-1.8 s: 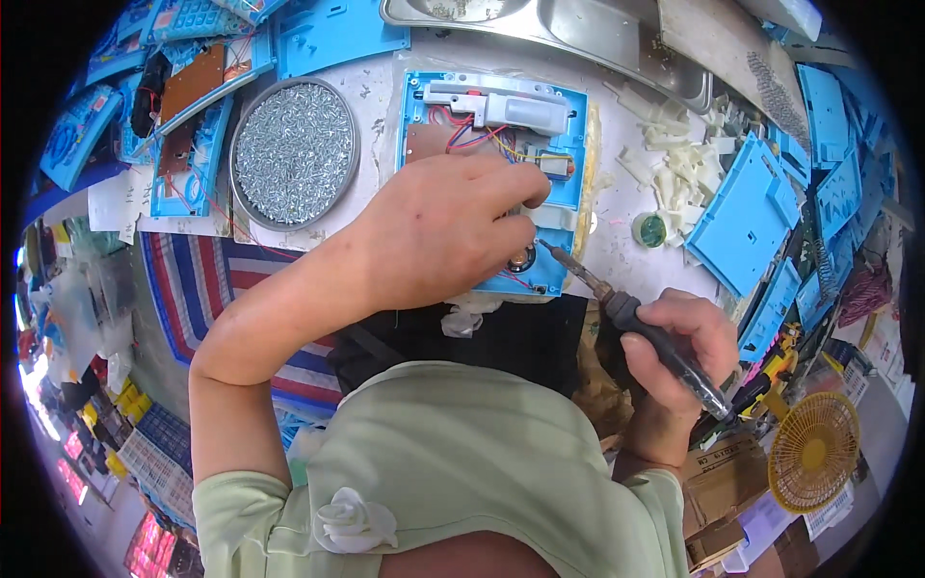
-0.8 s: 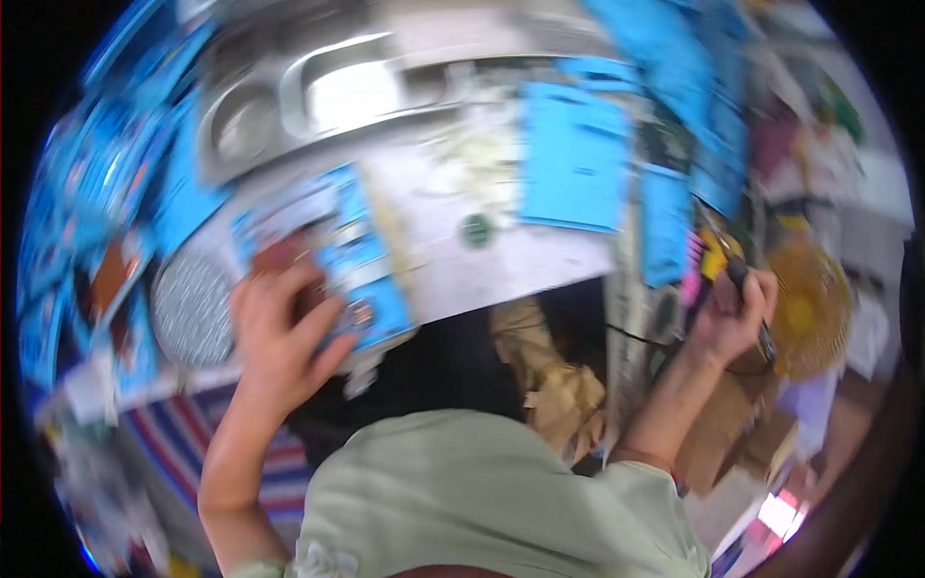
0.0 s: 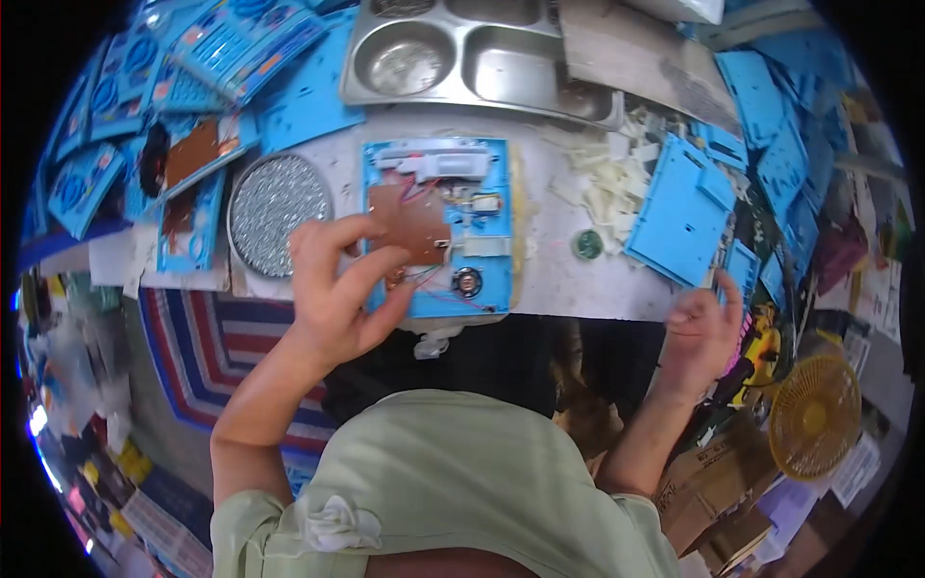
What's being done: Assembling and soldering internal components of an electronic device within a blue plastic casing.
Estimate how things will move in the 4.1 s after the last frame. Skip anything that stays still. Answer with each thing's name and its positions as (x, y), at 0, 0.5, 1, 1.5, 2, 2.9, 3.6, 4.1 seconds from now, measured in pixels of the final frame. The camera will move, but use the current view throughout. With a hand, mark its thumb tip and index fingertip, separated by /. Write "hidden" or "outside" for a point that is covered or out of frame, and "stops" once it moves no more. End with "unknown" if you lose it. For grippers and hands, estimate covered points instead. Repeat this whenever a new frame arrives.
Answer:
blue plastic back cover: (682, 211) (682, 211) (682, 211) (686, 213) (725, 224) (438, 217) (444, 217) (448, 220)
left hand: (398, 282)/(403, 254) (451, 251)/(462, 229) (464, 202)/(469, 186) (487, 176)/(519, 154) (396, 183)/(399, 139) (404, 249)/(355, 175) (401, 255)/(367, 181) (403, 282)/(379, 211)
right hand: (711, 303)/(711, 276) (504, 210)/(524, 210) (495, 204)/(518, 202) (701, 256)/(741, 251) (746, 285)/(759, 266) (495, 262)/(509, 204) (498, 267)/(502, 212) (518, 267)/(528, 220)

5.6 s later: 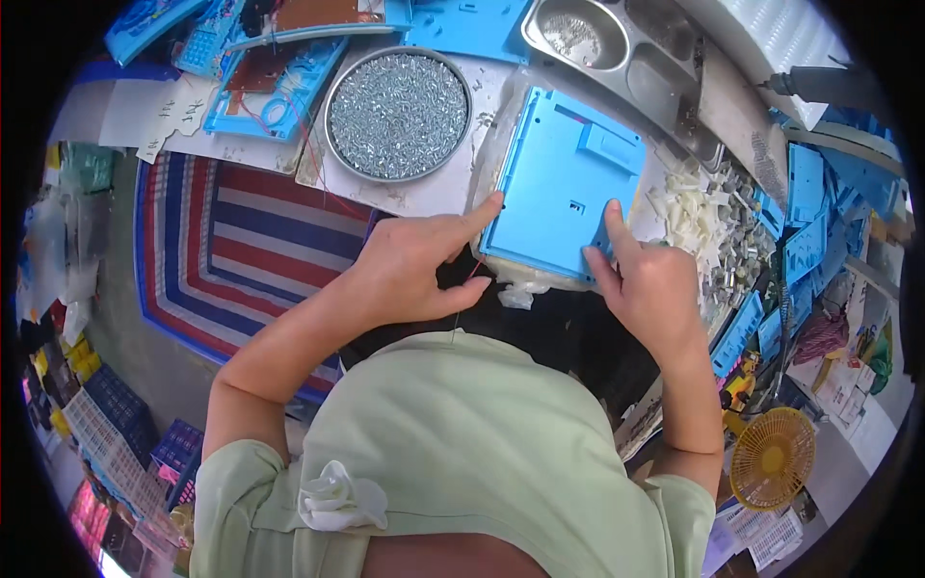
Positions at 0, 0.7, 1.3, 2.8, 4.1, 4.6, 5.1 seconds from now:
left hand: (474, 273)/(506, 200) (396, 130)/(388, 122) (530, 116)/(506, 113) (398, 114)/(389, 112) (569, 249)/(597, 236) (396, 93)/(390, 81) (386, 88)/(384, 78)
right hand: (595, 261)/(610, 212) (427, 108)/(424, 102) (649, 142)/(648, 134) (425, 87)/(425, 85) (637, 217)/(643, 197) (789, 138)/(799, 115) unknown

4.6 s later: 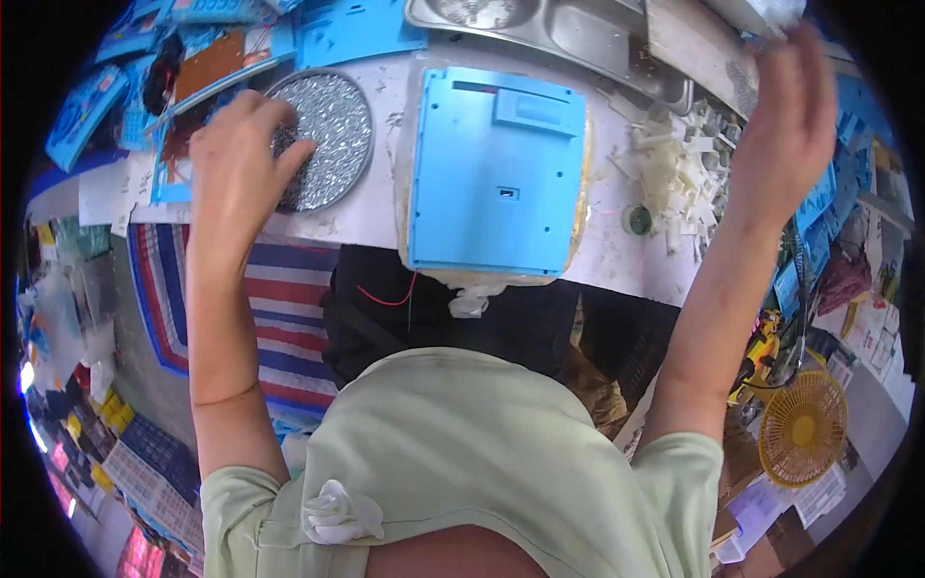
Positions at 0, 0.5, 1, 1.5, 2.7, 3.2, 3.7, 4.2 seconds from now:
blue device casing with circuit board and speaker: (496, 176) (496, 176) (496, 176) (507, 160) (509, 176) (508, 171) stops
blue plastic back cover: (497, 172) (497, 172) (497, 172) (506, 152) (511, 171) (508, 165) stops
grey electric screwdriver: hidden hidden (810, 314) (786, 310) (748, 350) (754, 383) (761, 316) (781, 260)
left hand: (302, 121)/(293, 111) (298, 116)/(294, 107) (454, 219)/(462, 203) (493, 249)/(502, 229) (496, 237)/(476, 221) (499, 238)/(486, 220) (504, 242)/(482, 226) (514, 238)/(495, 227)

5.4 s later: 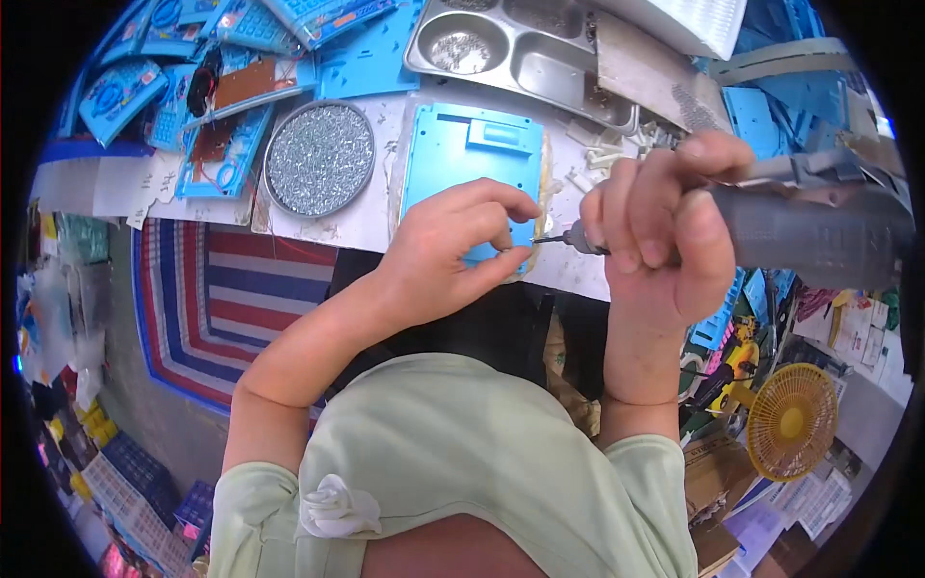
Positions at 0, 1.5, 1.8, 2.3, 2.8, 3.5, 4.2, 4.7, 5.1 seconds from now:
grey electric screwdriver: (759, 234) (665, 201) (668, 207) (696, 235) (710, 270) (716, 280) (642, 335) (682, 227) (687, 138)
left hand: (518, 256)/(497, 250) (482, 268)/(478, 254) (478, 280)/(483, 265) (510, 266)/(513, 256) (504, 266)/(483, 273) (508, 270)/(488, 275) (463, 237)/(462, 222) (466, 241)/(444, 240) (466, 247)/(441, 246)
right hand: (703, 208)/(682, 125) (573, 190)/(587, 146) (585, 191)/(594, 147) (614, 220)/(618, 160) (701, 304)/(698, 214) (702, 319)/(702, 227) (532, 296)/(565, 281) (544, 218)/(578, 192) (572, 117)/(599, 109)

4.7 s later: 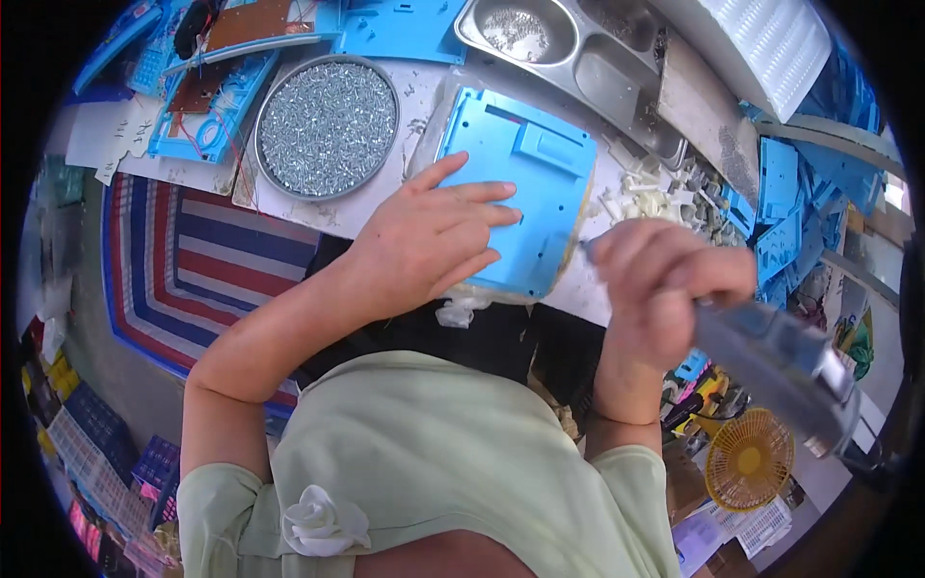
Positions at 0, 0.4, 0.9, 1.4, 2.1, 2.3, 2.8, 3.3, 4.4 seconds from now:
blue device casing with circuit board and speaker: (513, 194) (513, 184) (511, 184) (493, 177) (473, 177) (481, 173) (481, 182) (464, 187) (379, 195)
blue plastic back cover: (516, 188) (517, 180) (514, 180) (494, 174) (472, 172) (482, 167) (483, 177) (465, 182) (383, 184)
grey electric screwdriver: (752, 350) (779, 255) (786, 156) (741, 294) (713, 65) (688, 43) (684, 70) (647, 72) (570, 263)
left hand: (489, 253)/(467, 250) (486, 258)/(461, 256) (488, 259)/(476, 253) (473, 242)/(471, 229) (455, 237)/(430, 224) (487, 240)/(462, 233) (483, 235)/(466, 234) (479, 239)/(472, 231) (342, 116)/(341, 107)
right hand: (626, 296)/(654, 262) (675, 181)/(696, 173) (684, 97)/(695, 73) (721, 357)/(718, 223) (596, 13)/outside outside (494, 36)/(535, 23) (473, 65)/(504, 41) (397, 231)/(449, 180)

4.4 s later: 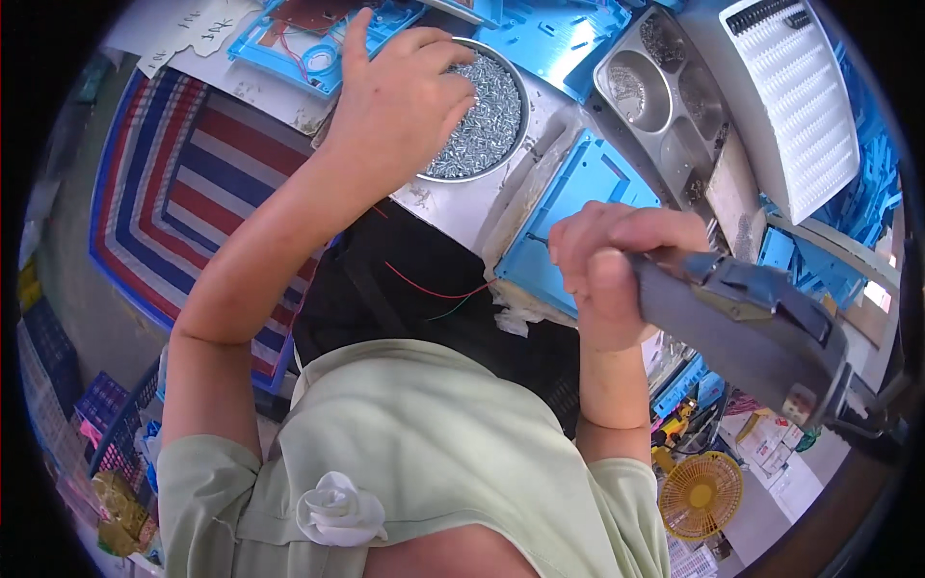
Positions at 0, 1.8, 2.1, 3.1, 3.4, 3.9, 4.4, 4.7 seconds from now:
blue device casing with circuit board and speaker: (567, 217) (613, 245) (608, 245) (310, 250) (280, 228) stops
blue plastic back cover: (575, 210) (616, 245) (612, 243) (310, 250) (280, 228) stops
grey electric screwdriver: (715, 321) (764, 362) (733, 373) (798, 388) (799, 362) (841, 210) stops
blue device casing with keypad and circuit board: hidden outside outside outside outside outside (565, 237) (567, 225)
left hand: (460, 104)/(461, 95) (561, 263)/(595, 245) (560, 262)/(595, 244) (306, 273)/(302, 278) (330, 64)/(329, 81) outside (490, 263)/(524, 255) (476, 279)/(525, 248)
right hand: (592, 258)/(624, 229) (739, 306)/(759, 299) (701, 311)/(711, 311) (789, 375)/(802, 339) (779, 358)/(784, 302) (768, 382)/(809, 369) (624, 263)/(637, 226) (612, 266)/(627, 246)

